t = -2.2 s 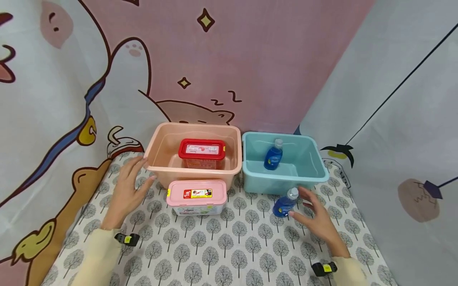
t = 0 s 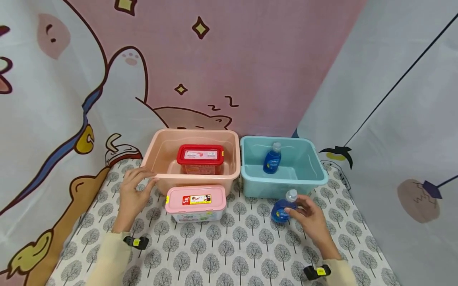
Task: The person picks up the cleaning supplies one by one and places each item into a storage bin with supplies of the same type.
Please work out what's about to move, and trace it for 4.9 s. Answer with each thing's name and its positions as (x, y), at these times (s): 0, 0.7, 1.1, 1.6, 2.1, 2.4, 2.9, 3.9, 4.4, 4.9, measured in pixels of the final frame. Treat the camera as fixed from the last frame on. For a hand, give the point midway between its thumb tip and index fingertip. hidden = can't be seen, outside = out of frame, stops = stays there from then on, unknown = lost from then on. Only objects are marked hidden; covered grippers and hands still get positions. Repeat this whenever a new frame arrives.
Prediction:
blue dish soap bottle: (283, 208) (288, 197) (294, 186) (297, 174) (297, 168) (296, 164) (295, 163) (289, 160) (286, 161) (283, 174)
right hand: (294, 204) (302, 194) (308, 181) (312, 166) (311, 160) (310, 156) (309, 155) (300, 151) (295, 152) (302, 144)

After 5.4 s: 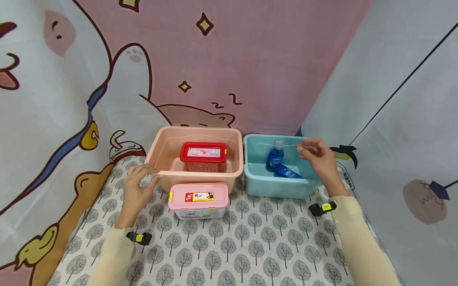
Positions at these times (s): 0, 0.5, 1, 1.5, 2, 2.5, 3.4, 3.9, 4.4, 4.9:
left hand: (164, 175) (164, 175) (163, 174) (164, 175) (164, 175) (163, 175) (163, 187) (174, 190) (186, 196) (188, 196)
right hand: (305, 145) (302, 148) (295, 159) (288, 174) (287, 182) stops

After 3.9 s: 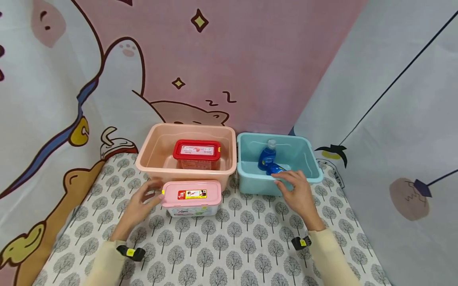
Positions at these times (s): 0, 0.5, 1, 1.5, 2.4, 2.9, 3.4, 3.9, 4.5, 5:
laundry pod box with pink lid: (192, 199) (191, 198) (191, 199) (191, 199) (191, 201) (192, 198) (191, 193) (190, 186) (189, 171) (186, 157)
left hand: (166, 188) (179, 194) (181, 194) (181, 194) (178, 196) (178, 192) (176, 187) (174, 180) (172, 166) (169, 152)

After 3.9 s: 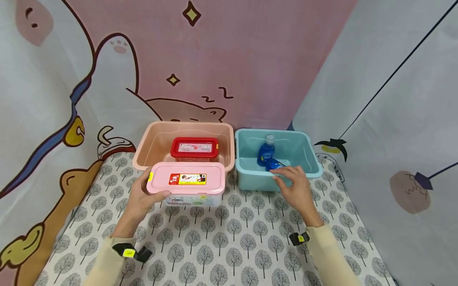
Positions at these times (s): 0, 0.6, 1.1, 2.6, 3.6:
laundry pod box with pink lid: (187, 185) (185, 170) (182, 156) (187, 144) (194, 165)
left hand: (171, 180) (168, 165) (164, 151) (171, 134) (150, 122)

